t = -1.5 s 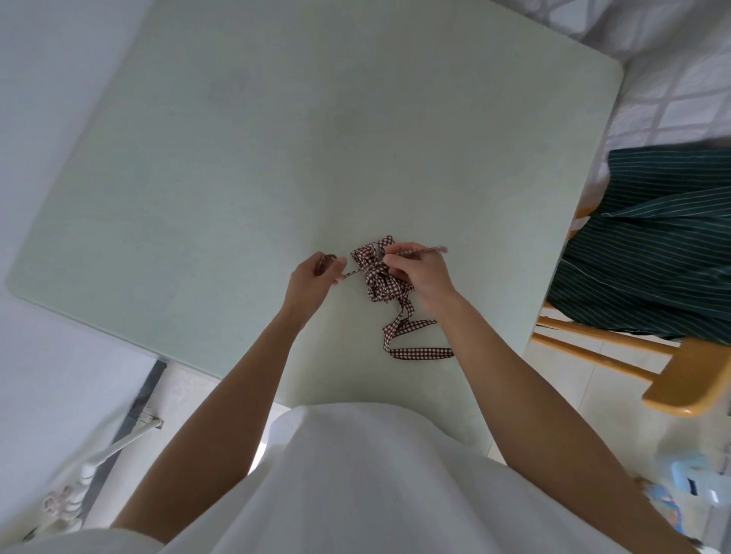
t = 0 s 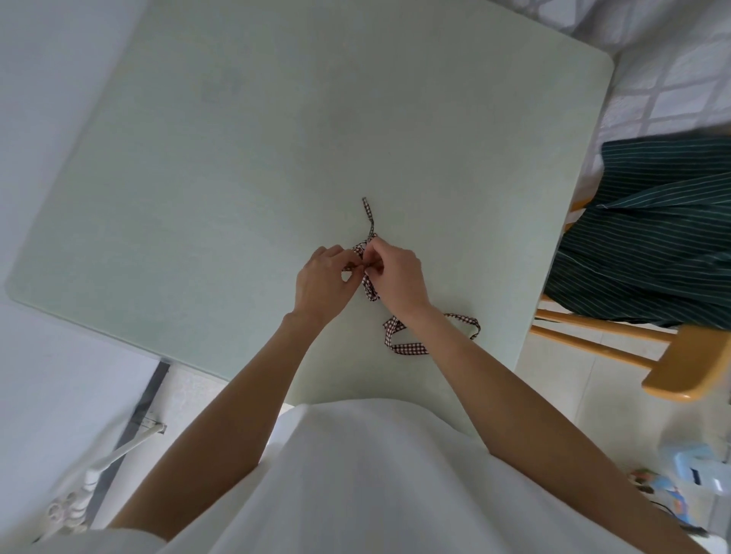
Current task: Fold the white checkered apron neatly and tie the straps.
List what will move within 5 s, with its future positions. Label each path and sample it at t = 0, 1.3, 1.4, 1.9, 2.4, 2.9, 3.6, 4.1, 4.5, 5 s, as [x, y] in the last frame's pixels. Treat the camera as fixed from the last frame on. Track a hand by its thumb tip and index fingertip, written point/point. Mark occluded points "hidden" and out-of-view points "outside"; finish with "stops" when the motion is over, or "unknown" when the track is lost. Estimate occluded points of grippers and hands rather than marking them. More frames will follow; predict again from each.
white checkered apron: [368, 274] [380, 266] [374, 278] [375, 284] [374, 424] outside hidden hidden hidden hidden
left hand: [359, 266]/[360, 264] [377, 292]/[393, 291] [405, 335]/[419, 341] [393, 393]/[397, 373] [350, 403]/[342, 388] unknown
right hand: [373, 271]/[367, 264] [459, 346]/[442, 325] [454, 362]/[441, 341] [451, 407]/[457, 404] [382, 403]/[359, 408] unknown

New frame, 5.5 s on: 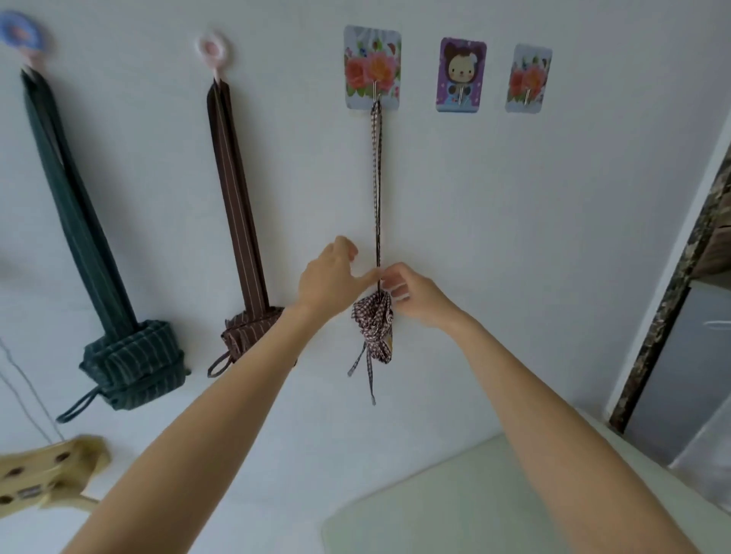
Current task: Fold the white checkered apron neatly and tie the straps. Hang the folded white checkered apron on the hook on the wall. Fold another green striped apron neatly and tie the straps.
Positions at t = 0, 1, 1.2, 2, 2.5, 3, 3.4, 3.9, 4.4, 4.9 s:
left hand: [380, 267]/[352, 255] [369, 305]/[373, 293] [377, 310]/[373, 288] outside unknown
right hand: [393, 307]/[382, 284] [383, 336]/[403, 316] [388, 336]/[403, 317] outside unknown

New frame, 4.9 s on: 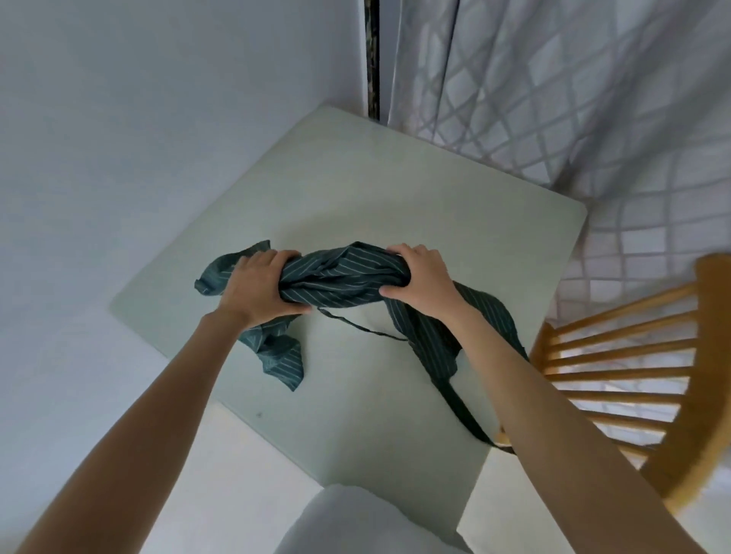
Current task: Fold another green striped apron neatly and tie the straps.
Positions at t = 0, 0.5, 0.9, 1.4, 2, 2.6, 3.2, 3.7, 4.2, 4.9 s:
green striped apron: [345, 276] [369, 362] [363, 365] [369, 333] [369, 305] [364, 296] [358, 254] [359, 271] [344, 283] [342, 289]
left hand: [314, 311]/[297, 255] [319, 348]/[321, 343] [329, 332]/[332, 329] [300, 278]/[299, 277] [322, 206]/[322, 194] [342, 221]/[323, 202] [334, 242]/[330, 240] [304, 380]/[303, 355] [284, 347]/[286, 345] [289, 371]/[292, 371]
right hand: [378, 287]/[386, 251] [434, 321]/[419, 301] [413, 328]/[387, 315] [437, 241]/[438, 243] [433, 206]/[439, 189] [399, 225]/[411, 204] [391, 256]/[393, 250] [384, 390]/[385, 364] [388, 342]/[391, 330] [396, 378]/[393, 363]

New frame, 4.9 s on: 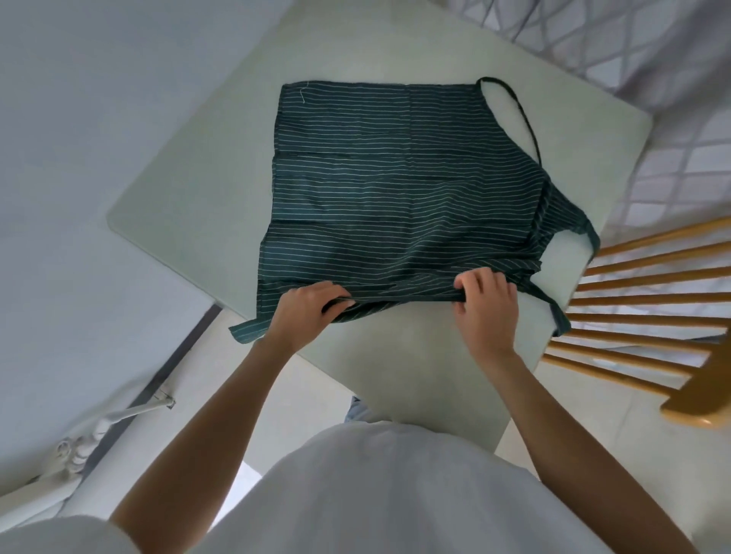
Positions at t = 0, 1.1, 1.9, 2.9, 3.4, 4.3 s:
green striped apron: [405, 206] [415, 269] [426, 238] [449, 236] [441, 244] [429, 254]
left hand: [351, 296]/[349, 296] [385, 384]/[378, 370] [500, 317]/[490, 272] [518, 314]/[515, 272] [430, 381]/[420, 359] [293, 402]/[309, 395]
right hand: [460, 303]/[461, 288] [525, 439]/[507, 417] [556, 304]/[547, 290] [580, 281]/[586, 226] [477, 412]/[479, 393] [519, 385]/[511, 377]

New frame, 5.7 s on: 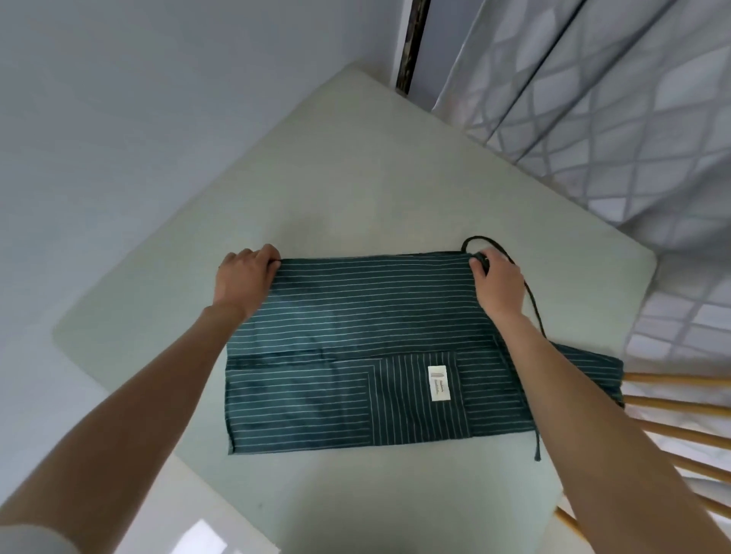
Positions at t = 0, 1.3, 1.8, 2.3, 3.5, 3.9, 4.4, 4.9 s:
green striped apron: [383, 348] [389, 351] [355, 360] [369, 363] [383, 364] [383, 369] [372, 371] [355, 354]
left hand: [273, 256]/[271, 257] [470, 409]/[457, 347] [402, 419]/[402, 356] [485, 415]/[455, 378] [512, 407]/[504, 369] [508, 443]/[507, 375] [379, 447]/[359, 408] [271, 435]/[273, 403]
right hand: [474, 256]/[478, 255] [522, 416]/[551, 388] [521, 468]/[534, 451] [589, 384]/[592, 377] [578, 378]/[587, 374] [586, 444]/[592, 442] [434, 470]/[423, 445] [378, 426]/[378, 427]

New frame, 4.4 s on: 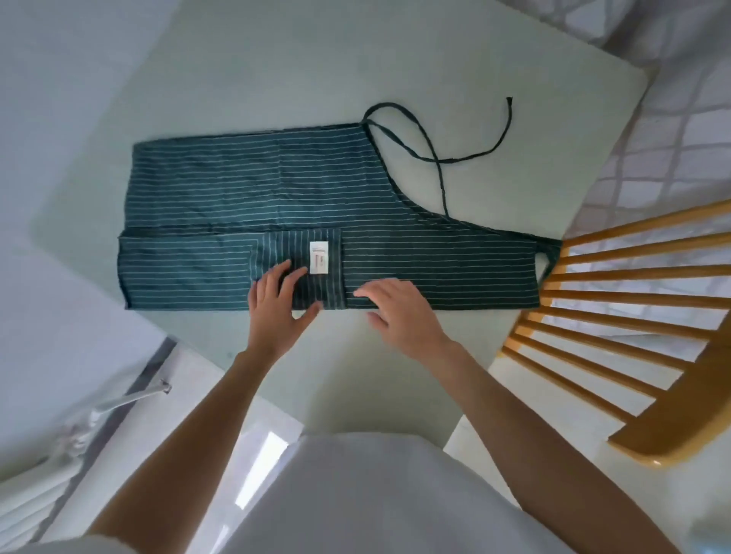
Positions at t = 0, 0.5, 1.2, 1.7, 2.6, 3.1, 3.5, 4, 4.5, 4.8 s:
green striped apron: [308, 234] [306, 221] [289, 244] [305, 218] [298, 216] [290, 221] [294, 221] [301, 221] [301, 221] [311, 233]
left hand: [320, 301]/[303, 271] [224, 301]/[224, 275] [151, 287]/[159, 285] [156, 185]/[167, 185] [339, 217]/[331, 177] [322, 253]/[322, 201] [323, 255]/[326, 202] [336, 229]/[337, 197] [161, 236]/[133, 208] [145, 236]/[107, 212]
right hand: [370, 314]/[358, 293] [316, 281]/[318, 284] [338, 275]/[346, 271] [332, 164]/[346, 167] [428, 223]/[441, 219] [478, 250]/[491, 261] [491, 220]/[505, 217] [388, 228]/[383, 211] [232, 248]/[238, 211] [239, 264]/[261, 219]

